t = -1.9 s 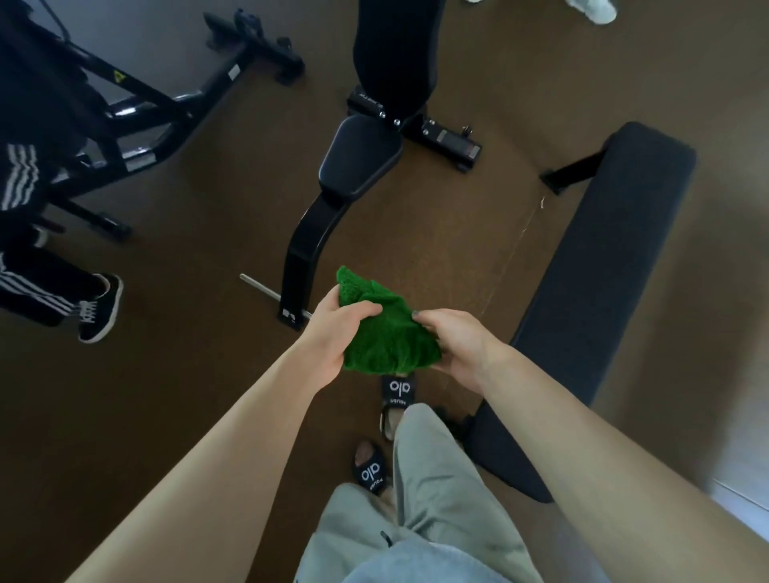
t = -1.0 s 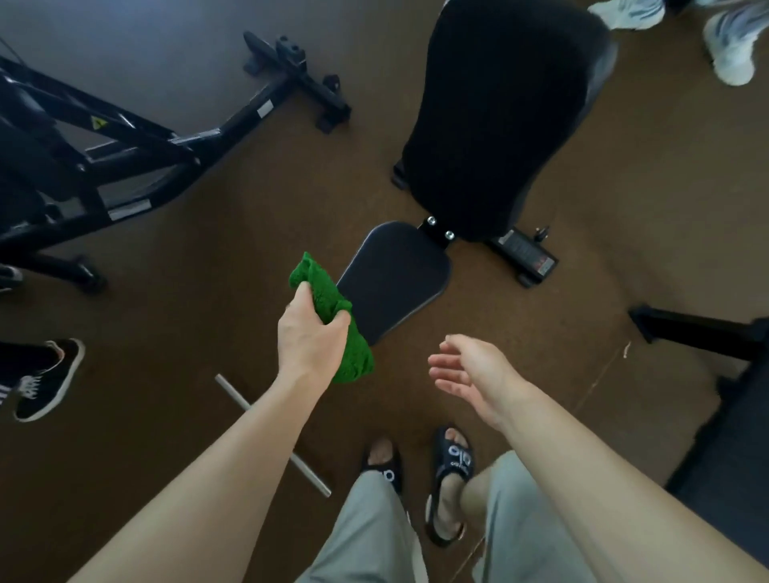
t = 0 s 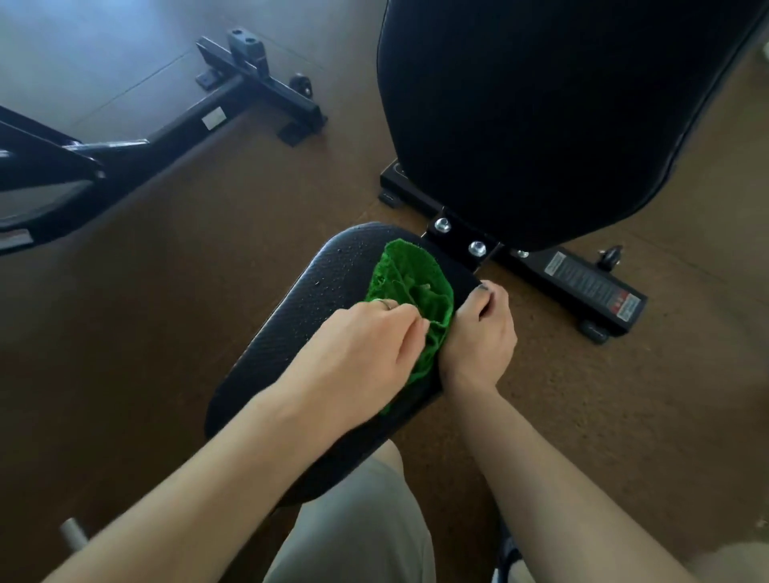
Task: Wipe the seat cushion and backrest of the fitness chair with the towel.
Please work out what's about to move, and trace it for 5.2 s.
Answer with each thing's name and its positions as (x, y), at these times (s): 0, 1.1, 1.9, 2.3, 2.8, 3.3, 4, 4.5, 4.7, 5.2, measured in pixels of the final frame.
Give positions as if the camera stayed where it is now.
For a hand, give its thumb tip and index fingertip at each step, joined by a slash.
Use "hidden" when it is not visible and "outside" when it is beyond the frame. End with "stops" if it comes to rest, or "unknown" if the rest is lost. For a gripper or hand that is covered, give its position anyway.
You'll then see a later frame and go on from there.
green towel: (411, 301) (411, 263) (395, 302) (385, 326) (362, 339) (411, 328) (473, 288) (431, 274) (422, 300) (390, 266)
left hand: (422, 319)/(407, 334) (422, 253)/(399, 241) (405, 296)/(382, 295) (388, 339)/(368, 332) (363, 343)/(346, 337) (417, 332)/(398, 328) (485, 270)/(467, 262) (437, 265)/(419, 259) (427, 300)/(411, 295) (389, 263)/(373, 261)
right hand: (490, 290)/(481, 279) (492, 292)/(482, 280) (491, 293)/(485, 281) (491, 293)/(487, 281) (489, 293)/(485, 280) (491, 289)/(481, 277) (512, 283)/(471, 283) (492, 281)/(467, 288) (495, 281)/(466, 296) (487, 282)/(467, 295)

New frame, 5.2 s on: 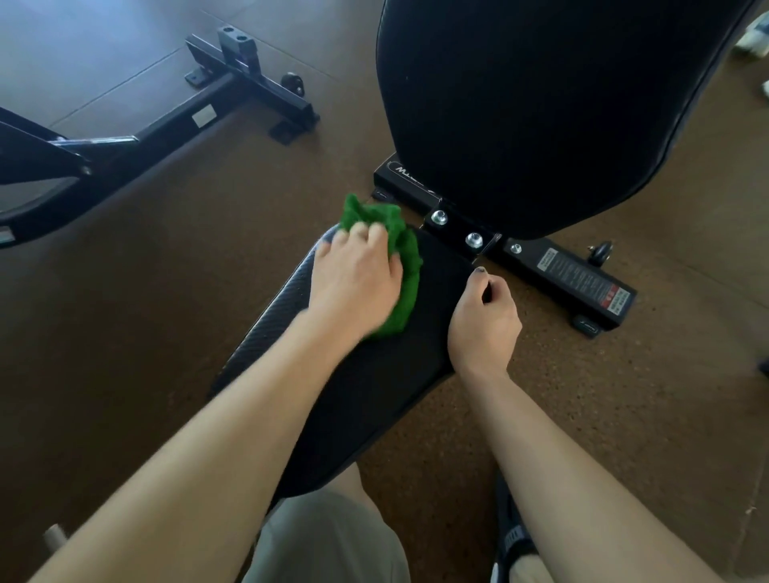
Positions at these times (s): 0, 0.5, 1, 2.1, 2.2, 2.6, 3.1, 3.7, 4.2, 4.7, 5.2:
green towel: (388, 256) (375, 260) (345, 273) (308, 306) (290, 324) (257, 373) (252, 364) (259, 349) (315, 281) (372, 345) (335, 265)
left hand: (387, 253)/(371, 251) (379, 259)/(362, 256) (341, 266)/(321, 255) (300, 284)/(282, 285) (273, 303)/(263, 302) (229, 352)/(231, 325) (226, 348)/(237, 348) (240, 317)/(250, 324) (307, 247)/(305, 253) (305, 271)/(313, 233) (253, 294)/(279, 304)
right hand: (486, 271)/(465, 285) (487, 269)/(468, 281) (486, 268)/(472, 276) (482, 268)/(482, 272) (464, 271)/(486, 256) (419, 287)/(462, 259) (420, 286)/(461, 257) (422, 289)/(460, 260) (441, 287)/(457, 259) (372, 339)/(384, 295) (325, 286)/(340, 257)

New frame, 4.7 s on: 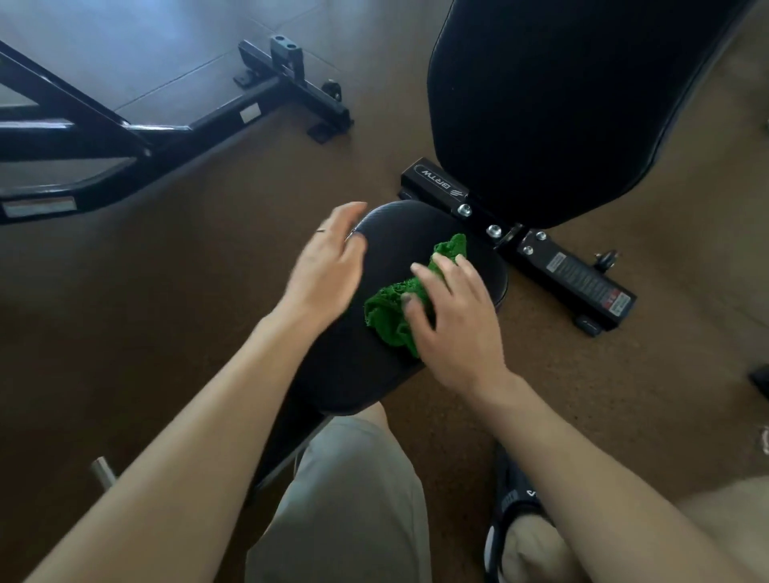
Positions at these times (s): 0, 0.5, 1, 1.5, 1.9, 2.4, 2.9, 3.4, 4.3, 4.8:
green towel: (408, 301) (377, 239) (331, 250) (384, 217) (417, 224) (471, 264) (438, 339) (380, 379) (501, 249) (337, 252)
left hand: (359, 236)/(365, 207) (309, 256)/(326, 269) (309, 257)/(317, 270) (314, 257)/(320, 267) (315, 254)/(320, 263) (315, 255)/(319, 266) (316, 255)/(320, 269) (315, 256)/(318, 269) (309, 256)/(317, 266) (258, 294)/(282, 293)
right hand: (411, 293)/(419, 263) (369, 255)/(380, 234) (334, 247)/(334, 243) (373, 234)/(380, 231) (422, 228)/(426, 215) (466, 277)/(473, 261) (438, 343)/(456, 341) (372, 382)/(413, 383) (509, 245)/(518, 246) (312, 279)/(317, 277)

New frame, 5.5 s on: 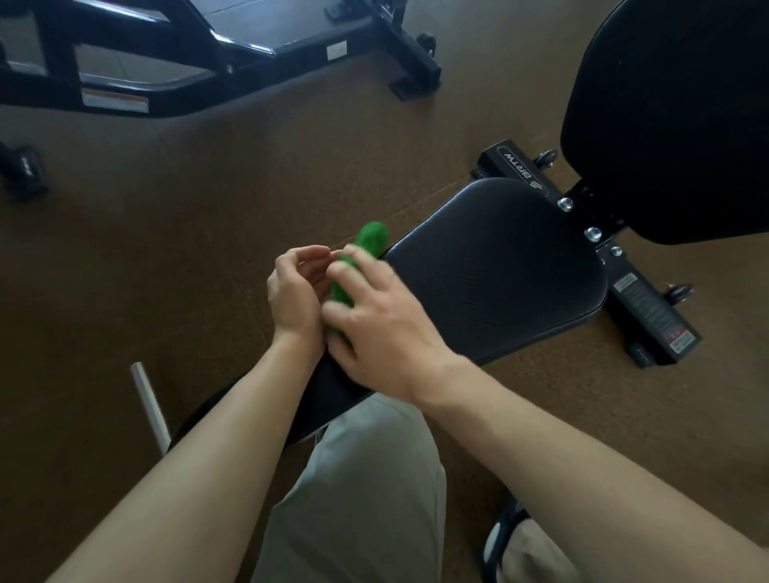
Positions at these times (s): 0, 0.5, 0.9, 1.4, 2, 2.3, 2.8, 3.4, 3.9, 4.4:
green towel: (358, 258) (387, 316) (420, 223) (422, 303) (446, 323) (576, 245) (406, 267) (570, 301) (686, 298) outside
left hand: (299, 260)/(329, 255) (312, 264)/(342, 260) (323, 262)/(350, 254) (363, 252)/(391, 253) (360, 254)/(390, 247) (360, 254)/(388, 247) (355, 257)/(392, 248) (566, 253)/(520, 225) (720, 263)/(716, 273) outside
right hand: (335, 330)/(339, 318) (385, 374)/(369, 345) (418, 225)/(425, 226) (399, 340)/(406, 303) (424, 364)/(431, 324) (571, 253)/(583, 242) (401, 308)/(397, 283) (684, 266)/(567, 257) (728, 248)/(707, 247) outside

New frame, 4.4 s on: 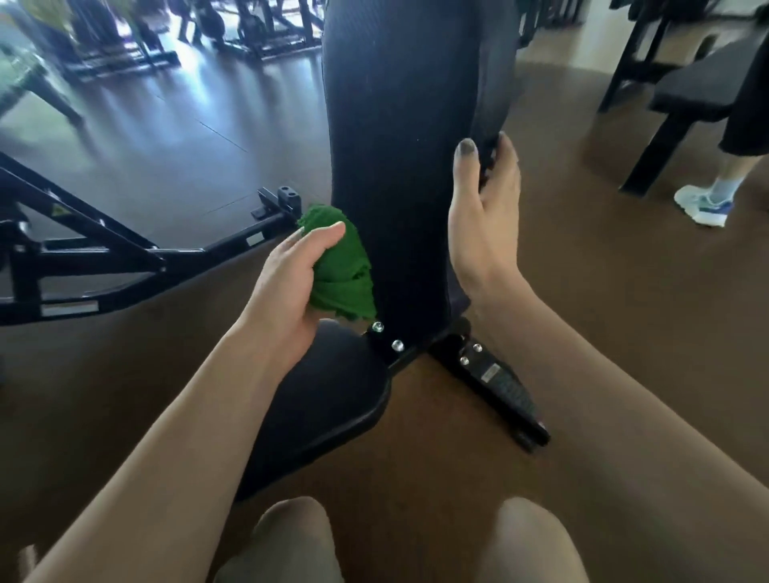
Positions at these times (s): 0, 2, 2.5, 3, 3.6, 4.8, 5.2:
green towel: (338, 264) (377, 116) (373, 87) (372, 47) outside outside (367, 81)
left hand: (345, 229)/(354, 233) (409, 108)/(405, 125) (399, 97)/(402, 107) (361, 30)/(377, 46) outside outside (384, 84)/(364, 82)
right hand: (466, 145)/(501, 140) (519, 59)/(473, 101) (519, 35)/(473, 77) (517, 36)/(484, 91) (514, 39)/(499, 86) (514, 45)/(497, 99) (515, 50)/(501, 93)

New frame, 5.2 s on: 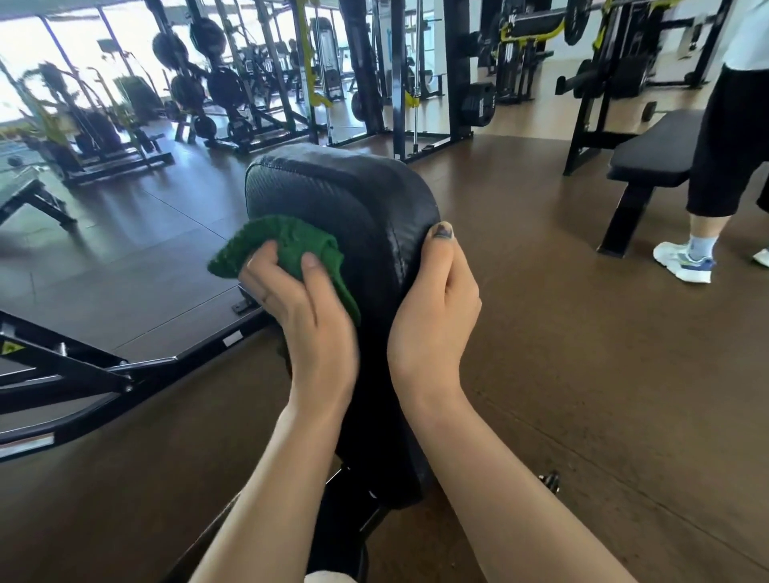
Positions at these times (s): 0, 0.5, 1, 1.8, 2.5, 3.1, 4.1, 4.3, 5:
green towel: (291, 255) (312, 296) (311, 360) (297, 361) (317, 419) (347, 464) (355, 358) (353, 348) (359, 424)
left hand: (306, 262)/(291, 249) (323, 289)/(323, 290) (326, 355)/(336, 365) (284, 360)/(300, 371) (299, 400)/(315, 409) (326, 448)/(352, 451) (364, 338)/(379, 331) (359, 326)/(373, 345) (356, 414)/(354, 415)
right hand: (442, 231)/(430, 285) (444, 232)/(433, 288) (446, 232)/(434, 290) (440, 326)/(412, 343) (444, 333)/(418, 354) (439, 334)/(414, 343) (437, 324)/(424, 358) (435, 329)/(417, 359) (439, 331)/(411, 359)

